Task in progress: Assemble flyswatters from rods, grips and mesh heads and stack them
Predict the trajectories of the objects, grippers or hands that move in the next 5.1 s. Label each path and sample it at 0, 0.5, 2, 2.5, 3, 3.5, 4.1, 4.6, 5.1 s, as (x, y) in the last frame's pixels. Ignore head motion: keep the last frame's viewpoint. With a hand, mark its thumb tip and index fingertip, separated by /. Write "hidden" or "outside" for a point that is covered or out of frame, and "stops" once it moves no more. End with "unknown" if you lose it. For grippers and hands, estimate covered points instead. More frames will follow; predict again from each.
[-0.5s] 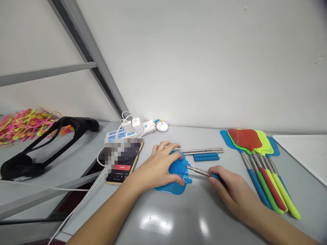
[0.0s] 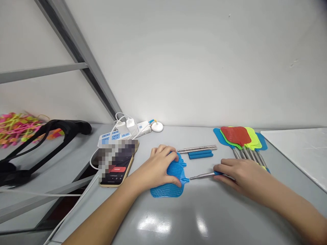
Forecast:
telescopic metal rod with blue grip: (211, 174) (210, 178) (215, 160) (215, 166) (212, 168) (210, 169) (203, 178) (202, 163) (195, 165)
blue mesh swatter head: (171, 177) (170, 178) (174, 155) (174, 160) (169, 156) (166, 154) (169, 158) (136, 135) (125, 142)
left hand: (183, 188)/(179, 165) (188, 185)/(180, 166) (170, 145)/(174, 144) (183, 160)/(184, 156) (177, 158)/(176, 148) (187, 165)/(193, 156) (196, 174)/(204, 175) (165, 144)/(170, 147) (178, 152)/(182, 164)
right hand: (217, 175)/(217, 175) (215, 178)/(217, 182) (224, 165)/(220, 160) (223, 170)/(222, 170) (219, 172)/(216, 172) (216, 173)/(212, 170) (206, 180)/(203, 192) (211, 169)/(222, 183) (212, 173)/(211, 175)

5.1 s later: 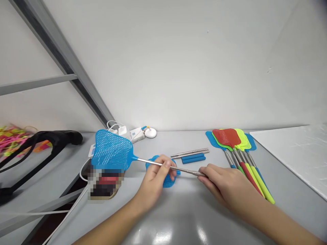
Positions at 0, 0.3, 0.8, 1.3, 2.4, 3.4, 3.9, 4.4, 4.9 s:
telescopic metal rod with blue grip: (186, 171) (172, 195) (182, 151) (181, 157) (166, 150) (154, 169) (179, 150) (194, 157) (191, 153)
blue mesh swatter head: (112, 152) (81, 206) (65, 154) (65, 149) (34, 144) (17, 157) (74, 142) (104, 154) (102, 148)
left hand: (169, 159)/(173, 170) (190, 186)/(181, 206) (149, 146)/(139, 163) (155, 147)/(152, 166) (148, 140)/(144, 159) (171, 159)/(163, 179) (130, 136)/(131, 153) (144, 143)/(149, 161) (114, 143)/(129, 140)
right hand: (203, 177)/(203, 179) (193, 193)/(202, 197) (227, 153)/(233, 159) (217, 164)/(216, 159) (225, 155)/(233, 159) (205, 175)/(217, 180) (227, 158)/(240, 162) stops

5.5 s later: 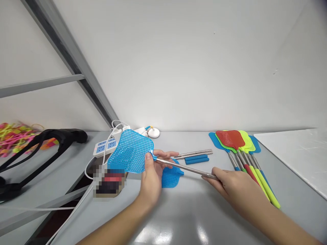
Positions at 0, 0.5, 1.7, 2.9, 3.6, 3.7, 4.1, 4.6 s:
telescopic metal rod with blue grip: (197, 171) (190, 182) (284, 166) (257, 160) (255, 169) stops
blue mesh swatter head: (131, 152) (134, 158) (255, 126) (245, 138) (240, 140) stops
telescopic metal rod: (194, 152) (194, 152) (194, 152) (194, 152) (183, 156) (182, 155) (189, 143) (243, 150)
blue handle grip: (197, 161) (197, 161) (197, 161) (197, 161) (197, 161) (197, 161) (198, 164) (204, 180)
left hand: (146, 152)/(162, 157) (147, 156)/(162, 168) (192, 190)/(197, 200) (184, 185)/(188, 195) (194, 190)/(194, 188) (196, 192)/(196, 183) (196, 191)/(196, 177) (194, 192)/(195, 180)
right hand: (205, 177)/(217, 185) (199, 188)/(209, 202) (280, 174)/(279, 170) (256, 165)/(257, 167) (194, 150)/(193, 152) (192, 150)/(190, 152) (195, 142)/(196, 143) (239, 154)/(242, 152)

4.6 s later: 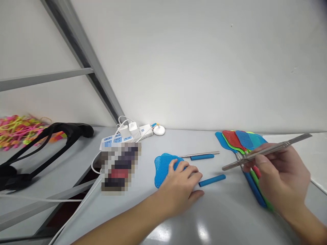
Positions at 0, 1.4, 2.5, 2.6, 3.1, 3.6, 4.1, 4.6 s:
telescopic metal rod: (267, 152) (268, 172) (214, 180) (212, 182) (211, 187) (206, 175) (203, 183) (202, 178)
blue handle grip: (212, 180) (193, 188) (180, 183) (180, 184) (184, 190) (189, 177) (187, 184) (189, 179)
left hand: (204, 192)/(204, 179) (201, 189)/(208, 185) (158, 149)/(179, 156) (158, 150)/(180, 157) (162, 155)/(185, 164) (188, 169)/(189, 173) (184, 168)/(191, 174) (197, 181)/(192, 181)
right hand: (255, 155)/(259, 153) (254, 175)/(251, 174) (211, 185)/(213, 185) (208, 186)/(210, 186) (202, 192)/(209, 194) (213, 179)/(210, 177) (209, 189)/(205, 194) (207, 182)/(200, 181)

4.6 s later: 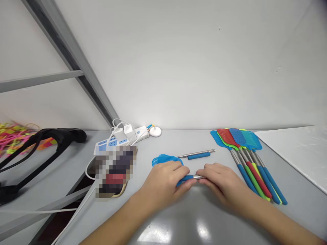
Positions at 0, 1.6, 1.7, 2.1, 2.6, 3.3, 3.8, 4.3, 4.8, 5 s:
telescopic metal rod: (197, 177) (187, 163) (189, 164) (193, 169) (195, 172) (200, 176) (196, 174) (197, 175) (198, 179) (196, 170)
blue handle grip: (185, 179) (177, 168) (178, 170) (182, 173) (183, 177) (193, 182) (190, 182) (187, 183) hidden hidden
blue mesh swatter head: (166, 161) (241, 152) (241, 151) (244, 145) (247, 143) (243, 142) (238, 146) (240, 149) (235, 159) (249, 144)
left hand: (192, 180)/(187, 181) (182, 171)/(182, 174) (183, 173)/(183, 175) (186, 177)/(186, 179) (188, 179)/(189, 181) (198, 181)/(200, 193) (195, 179)/(191, 190) (196, 183)/(195, 184) (198, 184)/(196, 190) (190, 178)/(186, 185)
right hand: (202, 180)/(196, 180) (244, 146)/(235, 142) unknown

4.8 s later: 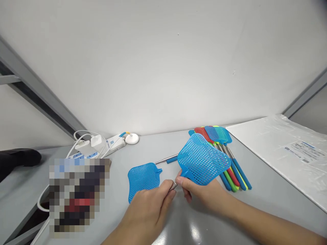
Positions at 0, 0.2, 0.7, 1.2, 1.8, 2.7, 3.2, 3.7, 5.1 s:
telescopic metal rod: (173, 186) (170, 177) (173, 164) (176, 179) (192, 152) (228, 148) (227, 145) (207, 142) (218, 145)
blue handle grip: hidden hidden hidden (114, 212) (99, 198) hidden hidden hidden hidden
blue mesh swatter head: (202, 160) (212, 144) (233, 125) (252, 142) (300, 105) outside outside outside hidden
left hand: (173, 191)/(173, 198) (166, 186)/(162, 195) (158, 179)/(157, 183) (167, 186)/(159, 194) (154, 173)/(143, 182) (152, 174)/(139, 176) (142, 167)/(134, 175) (136, 162)/(130, 171) (149, 171)/(138, 176)
right hand: (177, 177)/(188, 194) (187, 162)/(194, 179) (205, 142)/(201, 144) (183, 170)/(180, 178) (246, 118)/(240, 127) (210, 148)/(203, 155) (206, 145)/(202, 149) (218, 133)/(215, 139) (201, 151)/(198, 149)

